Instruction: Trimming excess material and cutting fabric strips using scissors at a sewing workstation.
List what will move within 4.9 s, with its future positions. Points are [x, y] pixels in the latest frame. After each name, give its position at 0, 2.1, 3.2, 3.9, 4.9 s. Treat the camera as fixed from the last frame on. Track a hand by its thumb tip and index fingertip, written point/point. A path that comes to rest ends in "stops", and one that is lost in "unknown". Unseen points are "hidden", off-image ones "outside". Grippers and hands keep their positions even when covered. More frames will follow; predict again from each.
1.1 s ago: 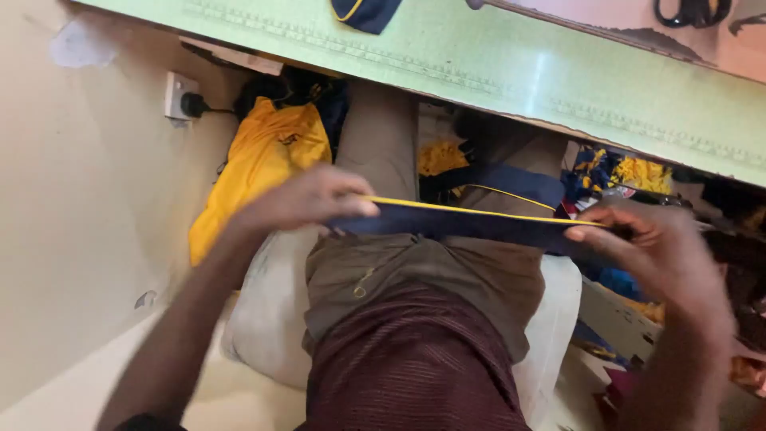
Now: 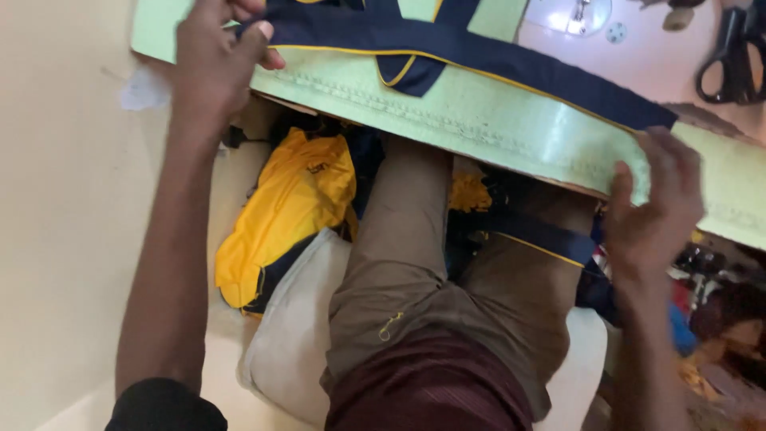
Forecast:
navy band with yellow piping: [467, 50] [532, 151] [555, 63] [559, 60] [569, 35]
right hand: [629, 160]/[641, 137] [567, 131]/[571, 121] [584, 56]/[594, 65] [577, 58]/[592, 70] [597, 72]/[590, 44]

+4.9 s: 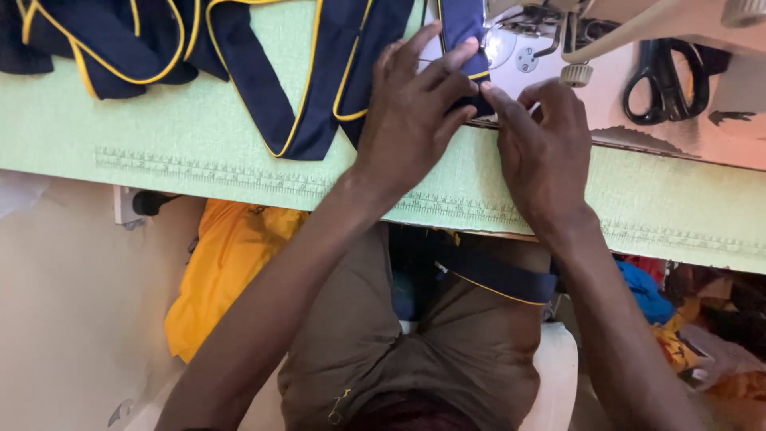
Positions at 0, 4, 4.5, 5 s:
navy band with yellow piping: [467, 72] [460, 24] [458, 39] [443, 73]
left hand: [474, 107]/[469, 92] [463, 65]/[471, 52] [428, 61]/[458, 53] [464, 138]/[437, 149]

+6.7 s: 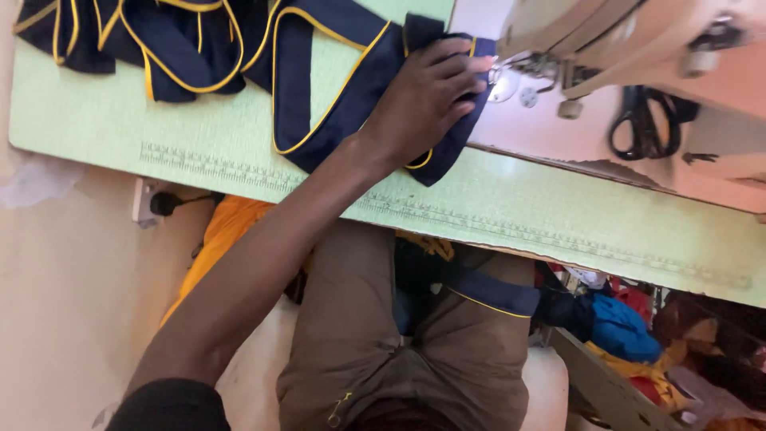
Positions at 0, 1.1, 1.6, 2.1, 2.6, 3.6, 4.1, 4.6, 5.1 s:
black-handled scissors: [644, 120] [644, 120] [561, 197] [407, 312] [494, 343] outside [559, 321] [469, 324] [471, 333]
navy band with yellow piping: [455, 120] [325, 106] [352, 217] [359, 218] [370, 228] [731, 328] [543, 213] stops
navy band with yellow piping: [329, 90] [204, 135] [206, 204] [217, 218] [224, 232] [455, 339] [390, 253] [384, 292] [385, 296]
left hand: [475, 106]/[486, 77] [295, 25]/[286, 13] [348, 156]/[356, 150] [352, 147]/[352, 139] [380, 170]/[387, 160] [496, 305]/[502, 298] [395, 211]/[390, 186] [386, 237]/[399, 222] [391, 254]/[398, 243]

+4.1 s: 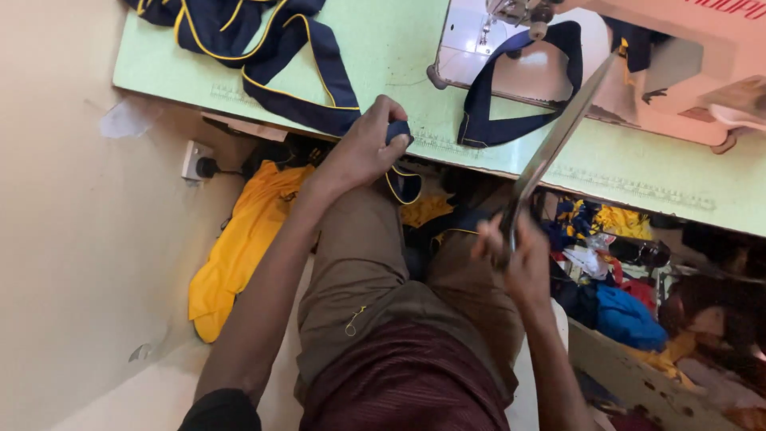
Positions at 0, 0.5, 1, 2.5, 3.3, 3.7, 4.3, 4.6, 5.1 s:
black-handled scissors: [533, 180] [464, 205] [464, 200] [557, 199] [561, 110] [466, 205] [479, 172] [458, 240] [425, 247]
navy band with yellow piping: [401, 162] [397, 158] [397, 174] [467, 210] [515, 87] stops
navy band with yellow piping: [299, 84] [299, 84] [299, 84] [299, 84] [356, 171] [361, 165] [352, 178] [345, 171] [368, 190]
left hand: [405, 139]/[400, 118] [398, 132]/[409, 123] [401, 154]/[407, 146] [474, 206]/[481, 188] [392, 132]/[398, 140] [391, 130]/[403, 144] [356, 170]/[361, 158] [354, 159]/[357, 152] [380, 184]/[373, 129]
right hand: [478, 223]/[485, 239] [469, 236]/[449, 258] [474, 228]/[446, 254] [480, 246]/[510, 228] [528, 144]/[544, 155] [479, 235]/[456, 259] [487, 206]/[473, 227] [484, 285]/[465, 299] [444, 304]/[441, 310]

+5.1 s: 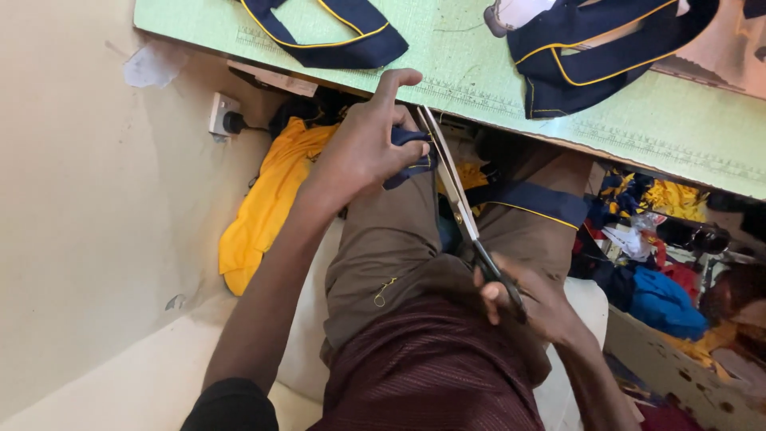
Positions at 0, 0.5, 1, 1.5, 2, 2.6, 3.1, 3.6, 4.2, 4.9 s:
black-handled scissors: [467, 221] [671, 170] [600, 185] [547, 196] [573, 128] [494, 207] [618, 187] outside [625, 107] [530, 122]
navy band with yellow piping: [409, 156] [550, 194] [647, 38] [612, 32] [612, 32] [612, 32] [612, 32] [612, 32] hidden hidden
navy band with yellow piping: [329, 34] [388, 78] [427, 162] [449, 76] [457, 84] [435, 95] [447, 118] [721, 171] [606, 35] [606, 35]
navy band with yellow piping: hidden [330, 23] [330, 23] [330, 23] [330, 23] [330, 23] [330, 23] [403, 145] [414, 105] [416, 111]
left hand: [423, 149]/[419, 85] [575, 212]/[585, 197] [501, 60]/[502, 58] [483, 52]/[479, 54] [490, 64]/[484, 69] [457, 76]/[452, 73] [489, 116]/[494, 107] [514, 172]/[527, 179] [458, 53]/[455, 66] [445, 74]/[460, 80]
right hand: [484, 285]/[478, 290] [561, 208]/[588, 204] outside [545, 244]/[525, 267] [591, 179]/[541, 198] [521, 268]/[488, 275] [525, 239]/[555, 222] outside [564, 183]/[581, 192] [575, 168]/[497, 194]

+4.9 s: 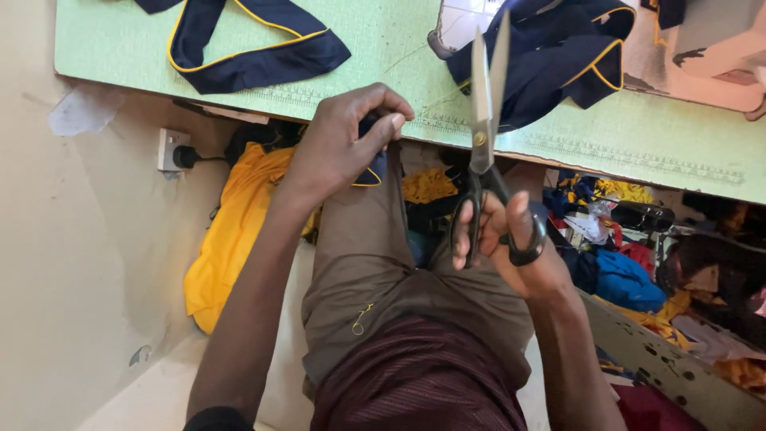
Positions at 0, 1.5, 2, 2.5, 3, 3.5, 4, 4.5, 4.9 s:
black-handled scissors: [485, 150] [483, 198] [663, 192] [590, 119] [482, 186] [490, 136] [434, 221] [529, 164] [665, 220]
navy band with yellow piping: [373, 150] [354, 145] [570, 197] [539, 70] stops
navy band with yellow piping: [254, 50] [254, 50] [321, 122] [319, 122] [355, 125] [336, 142] [339, 144] [382, 145] [568, 194]
navy band with yellow piping: hidden hidden [196, 60] [196, 60] [196, 60] [196, 60] [196, 60] [196, 60] [252, 83]
left hand: [398, 113]/[412, 117] [377, 129]/[355, 75] [516, 214]/[526, 166] [400, 114]/[395, 110] [368, 86]/[369, 88] [344, 108]/[343, 99] [348, 108]/[339, 107] [411, 141]/[408, 136] [478, 187]/[478, 164]
right hand: [530, 193]/[462, 218] [470, 268]/[473, 270] [596, 198]/[623, 192] [561, 155]/[568, 156] [510, 241]/[474, 251] [500, 176]/[487, 198] [470, 282]/[451, 285] [478, 242]/[494, 229] [613, 185]/[660, 174]

